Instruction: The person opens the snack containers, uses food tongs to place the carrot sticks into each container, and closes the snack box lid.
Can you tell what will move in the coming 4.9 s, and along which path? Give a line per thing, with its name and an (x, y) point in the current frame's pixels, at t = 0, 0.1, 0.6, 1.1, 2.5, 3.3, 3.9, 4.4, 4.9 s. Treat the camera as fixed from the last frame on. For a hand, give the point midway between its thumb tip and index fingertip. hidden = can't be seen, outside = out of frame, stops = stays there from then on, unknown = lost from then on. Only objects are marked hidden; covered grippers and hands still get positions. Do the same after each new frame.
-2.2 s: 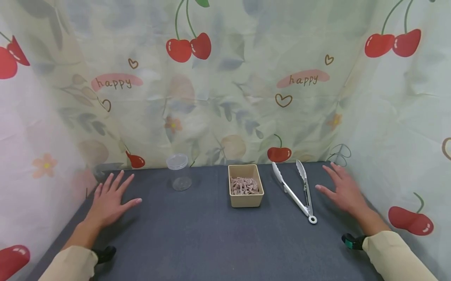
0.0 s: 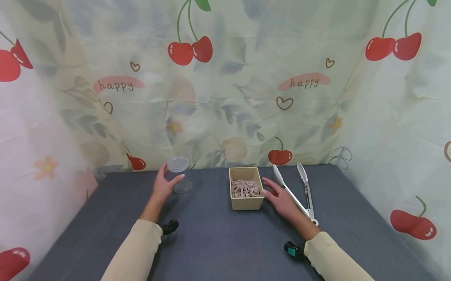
clear plastic jar: (180, 178) (180, 178) (181, 177) (181, 178) (204, 187) (209, 191) stops
round clear plastic lid: (178, 164) (178, 164) (178, 163) (179, 163) (202, 172) (208, 176) stops
left hand: (177, 167) (178, 166) (178, 165) (180, 166) (202, 175) (208, 178) stops
right hand: (261, 183) (260, 184) (259, 185) (259, 185) (259, 185) (258, 185) (258, 185) (259, 185) (251, 172)

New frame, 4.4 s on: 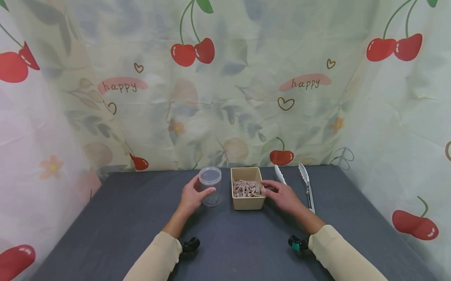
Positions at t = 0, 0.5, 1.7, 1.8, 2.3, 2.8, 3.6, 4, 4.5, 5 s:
right hand: (260, 184) (252, 172) (214, 169) (212, 171) (210, 174) (209, 175) (209, 177) stops

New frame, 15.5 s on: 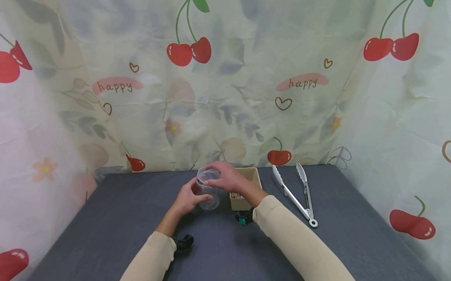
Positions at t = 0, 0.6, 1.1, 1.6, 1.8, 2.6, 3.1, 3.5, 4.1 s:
round clear plastic lid: (209, 175) (214, 169) (219, 175) (224, 186) (226, 192) (235, 209) (240, 220) (241, 229) (242, 232)
right hand: (206, 174) (211, 170) (218, 175) (223, 186) (225, 191) (233, 208) (236, 220) (237, 227) (238, 232)

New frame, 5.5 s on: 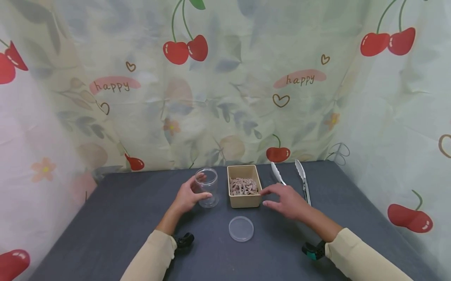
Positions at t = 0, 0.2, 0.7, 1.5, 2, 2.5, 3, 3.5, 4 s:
metal food tongs: (297, 192) (297, 192) (297, 192) (297, 192) (297, 192) (295, 188) (295, 186) (297, 182) (295, 168)
right hand: (261, 197) (268, 190) (282, 184) (294, 190) (300, 198) (301, 200) (305, 194) (309, 187) (310, 175)

